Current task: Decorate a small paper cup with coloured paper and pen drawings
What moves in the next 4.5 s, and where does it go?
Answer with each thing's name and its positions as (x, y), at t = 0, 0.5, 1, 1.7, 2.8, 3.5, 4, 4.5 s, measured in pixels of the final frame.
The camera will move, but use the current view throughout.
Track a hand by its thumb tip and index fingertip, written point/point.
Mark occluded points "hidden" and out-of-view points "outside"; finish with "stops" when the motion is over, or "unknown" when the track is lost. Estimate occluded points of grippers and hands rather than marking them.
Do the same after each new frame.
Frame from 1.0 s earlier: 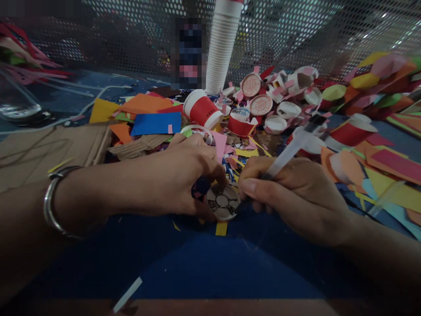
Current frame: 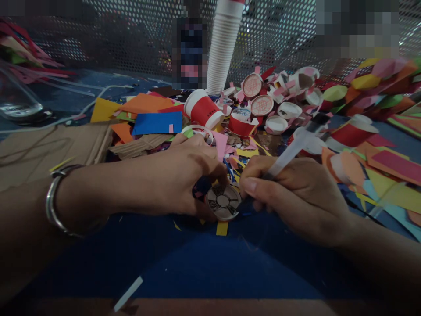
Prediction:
translucent white pen with black cap: (282, 162) (283, 161) (288, 160) (290, 161) (294, 162) (292, 163) (292, 163) (295, 165)
right hand: (241, 179)/(251, 205) (242, 177)/(250, 202) (242, 177)/(246, 198) (244, 177)/(248, 199) (242, 178)/(246, 198) (244, 177)/(248, 198) (244, 178)/(252, 199) (243, 180)/(246, 200)

